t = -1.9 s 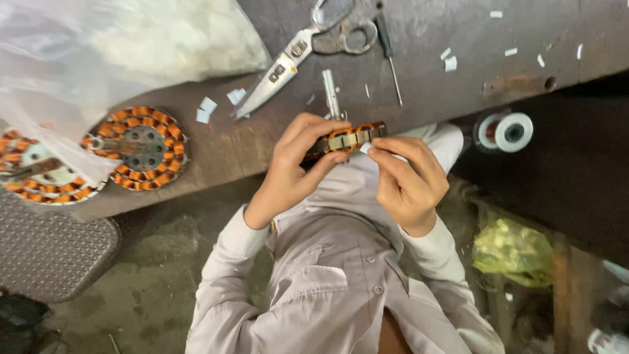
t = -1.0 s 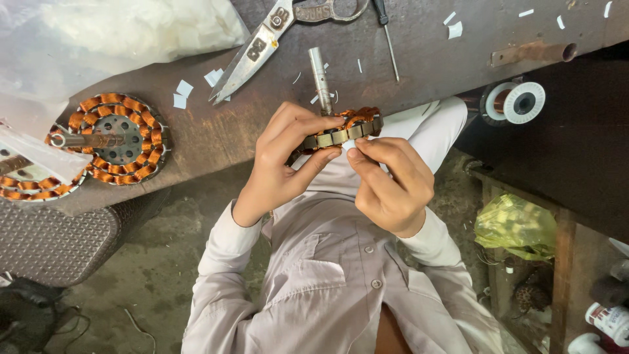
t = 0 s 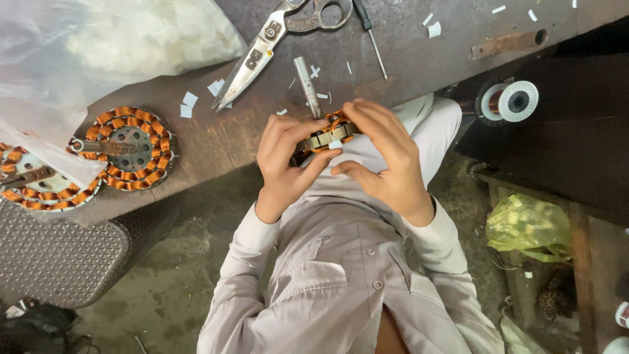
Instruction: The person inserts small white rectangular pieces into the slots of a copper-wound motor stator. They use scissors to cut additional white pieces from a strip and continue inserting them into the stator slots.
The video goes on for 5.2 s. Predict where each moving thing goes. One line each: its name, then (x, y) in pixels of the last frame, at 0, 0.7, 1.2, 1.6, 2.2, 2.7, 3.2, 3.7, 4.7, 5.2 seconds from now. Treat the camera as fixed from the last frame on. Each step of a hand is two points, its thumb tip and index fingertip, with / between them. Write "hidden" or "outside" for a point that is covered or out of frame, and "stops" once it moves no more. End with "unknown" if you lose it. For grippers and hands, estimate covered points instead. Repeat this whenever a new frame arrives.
copper-wound stator with shaft: (327, 137) (340, 129) (335, 130) (338, 114) (334, 110) (333, 113) (335, 115) (331, 120) (348, 137) (350, 137)
small white rectangular piece: (335, 145) (343, 136) (349, 129) hidden hidden hidden hidden hidden hidden hidden
small white rectangular piece: (190, 99) (190, 99) (190, 99) (190, 99) (190, 99) (249, 119) (310, 138) (352, 89) (359, 145) (359, 142)
left hand: (341, 150)/(321, 125) (352, 139)/(346, 115) (350, 142)/(330, 100) (339, 126)/(322, 118) (329, 118)/(321, 108) (188, 123)/(184, 100) (300, 150)/(306, 133) (337, 110)/(326, 76) (352, 155)/(348, 125) (355, 151)/(351, 123)
right hand: (337, 171)/(354, 117) (341, 146)/(363, 113) (348, 147)/(361, 122) (356, 131)/(356, 115) (348, 120)/(346, 109) (352, 106)/(358, 86) (321, 153)/(308, 154) (370, 96)/(367, 91) (379, 149)/(374, 148) (371, 146)/(375, 150)

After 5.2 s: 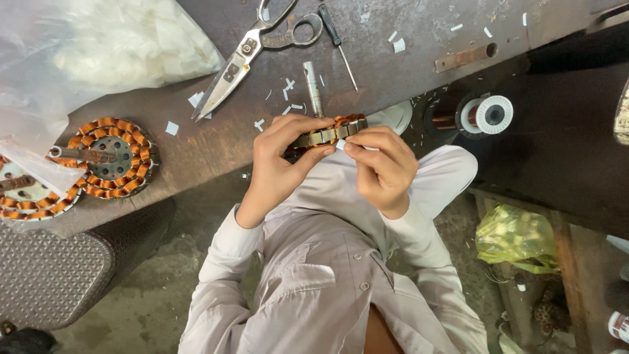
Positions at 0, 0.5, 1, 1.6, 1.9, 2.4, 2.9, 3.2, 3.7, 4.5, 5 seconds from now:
small white rectangular piece: (341, 145) (343, 137) (357, 142) (343, 141) (341, 144) (335, 141) (339, 142) (334, 147) hidden hidden hidden
small white rectangular piece: (172, 128) (172, 128) (172, 128) (172, 128) (172, 128) (172, 128) (172, 128) (172, 128) (172, 128) (244, 150) (288, 163)
left hand: (333, 150)/(328, 122) (337, 144)/(333, 118) (340, 148)/(340, 118) (336, 148)/(336, 120) (335, 149)/(336, 122) (334, 146)/(333, 121) (333, 155)/(337, 122) (339, 155)/(327, 122) (342, 160)/(329, 138) (260, 193)/(234, 168) (278, 165)/(273, 151)
right hand: (350, 145)/(352, 147) (360, 147)/(352, 140) (363, 144)/(363, 146) (351, 151)/(348, 148) (344, 159)/(344, 150) (339, 157)/(336, 148) (341, 157)/(339, 145) (358, 148)/(360, 128) (329, 170)/(347, 132) (330, 102)/(335, 88) (302, 176)/(290, 165)

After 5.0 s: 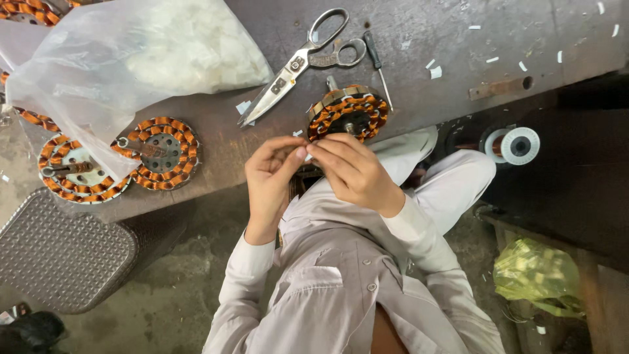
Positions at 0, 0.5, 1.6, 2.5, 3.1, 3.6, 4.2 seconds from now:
copper-wound stator with shaft: (348, 116) (329, 128) (378, 133) (380, 134) (392, 132) (399, 132) (401, 132)
small white rectangular piece: (309, 155) (321, 126) (375, 153) (376, 156) (377, 159) (376, 159) (374, 151)
left hand: (300, 154)/(297, 140) (313, 127)/(303, 103) (366, 155)/(370, 125) (369, 152)/(371, 127) (372, 156)/(376, 130) (373, 155)/(378, 131) (376, 152)/(381, 128)
right hand: (322, 164)/(314, 151) (327, 129)/(331, 128) (392, 158)/(390, 149) (393, 154)/(391, 156) (393, 159)/(394, 157) (395, 157)/(396, 158) (389, 155)/(390, 153)

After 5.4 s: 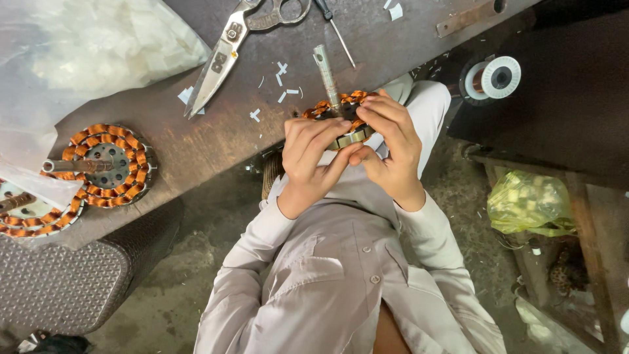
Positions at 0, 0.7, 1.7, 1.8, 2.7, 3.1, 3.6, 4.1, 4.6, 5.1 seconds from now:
copper-wound stator with shaft: (342, 122) (297, 109) (298, 114) (310, 117) (310, 117) (309, 112) (365, 114) (366, 99) (366, 111) (364, 116)
large metal scissors: (234, 31) (234, 46) (220, 41) stops
small white rectangular piece: hidden hidden (189, 116) (195, 122) (307, 100) (321, 84) (364, 110) (363, 108) (372, 103) (371, 104)
left hand: (359, 143)/(344, 124) (219, 129)/(208, 115) (202, 104)/(195, 104) (213, 110)/(205, 110) (302, 111)/(292, 89) (302, 87)/(289, 63) (347, 118)/(348, 83) (352, 114)/(353, 85) (364, 112)/(364, 81) (363, 113)/(366, 79)
right hand: (343, 161)/(361, 110) (317, 71)/(330, 34) (315, 88)/(332, 43) (313, 100)/(323, 68) (313, 98)/(313, 83) (331, 81)/(331, 78) (376, 116)/(372, 114) (374, 112)/(373, 113) (383, 108)/(379, 110) (378, 118)/(375, 112)

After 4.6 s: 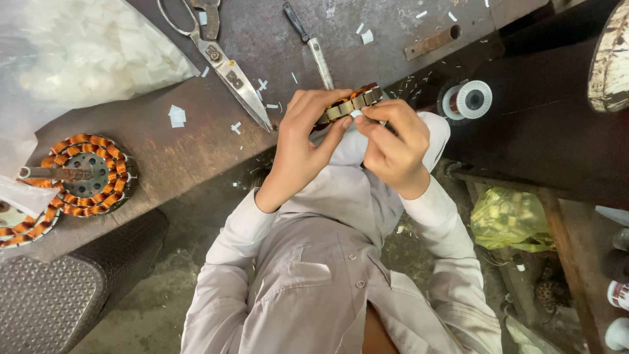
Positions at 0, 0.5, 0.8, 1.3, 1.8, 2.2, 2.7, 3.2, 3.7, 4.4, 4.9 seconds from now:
copper-wound stator with shaft: (345, 106) (344, 110) (343, 113) (349, 104) (355, 105) (358, 104) (350, 124) (344, 141) (339, 138) (346, 146) (333, 142)
small white rectangular piece: (356, 114) (355, 115) (361, 114) (371, 113) (363, 116) (364, 109) (359, 117) (358, 126) hidden hidden (338, 146)
left hand: (349, 121)/(348, 93) (348, 123)/(349, 91) (347, 127)/(352, 98) (352, 120)/(349, 92) (355, 121)/(351, 93) (356, 116)/(356, 91) (347, 130)/(353, 96) (346, 135)/(356, 109) (351, 132)/(354, 107) (345, 148)/(334, 131) (348, 158)/(333, 133)
right hand: (366, 119)/(362, 119) (362, 128)/(359, 122) (362, 118)/(357, 113) (379, 115)/(381, 115) (371, 116)/(372, 121) (377, 118)/(372, 116) (371, 134)/(358, 122) (378, 139)/(367, 135) (358, 137)/(364, 136) (329, 167)/(348, 122) (331, 171)/(347, 122)

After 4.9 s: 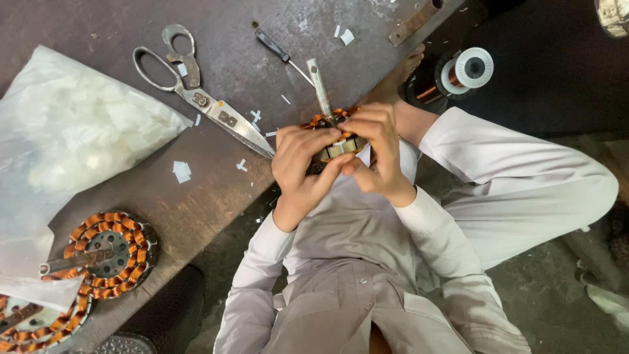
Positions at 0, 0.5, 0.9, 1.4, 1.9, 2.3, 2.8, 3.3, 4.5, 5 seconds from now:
copper-wound stator with shaft: (334, 141) (289, 92) (292, 98) (279, 115) (283, 98) (298, 115) (305, 125) (308, 124) (296, 105) (293, 109)
small white rectangular piece: (182, 169) (181, 149) (183, 164) (221, 141) (264, 116) (302, 94) (329, 102) (331, 103) (317, 124) (318, 128)
small white rectangular piece: (179, 167) (175, 151) (178, 165) (165, 162) stops
small white rectangular piece: (183, 177) (183, 159) (183, 176) (168, 175) stops
left hand: (353, 153)/(333, 132) (168, 164)/(153, 157) (190, 158)/(181, 154) (216, 134)/(185, 122) (264, 108)/(249, 89) (301, 128)/(278, 107) (312, 144)/(289, 120) (311, 141)/(295, 116) (296, 126)/(290, 95) (300, 133)/(293, 98)
right hand: (339, 169)/(344, 119) (257, 79)/(272, 61) (285, 79)/(292, 39) (252, 127)/(250, 119) (280, 102)/(277, 94) (324, 105)/(322, 95) (342, 100)/(339, 90) (344, 98)/(343, 90) (327, 117)/(318, 115) (328, 121)/(315, 116)

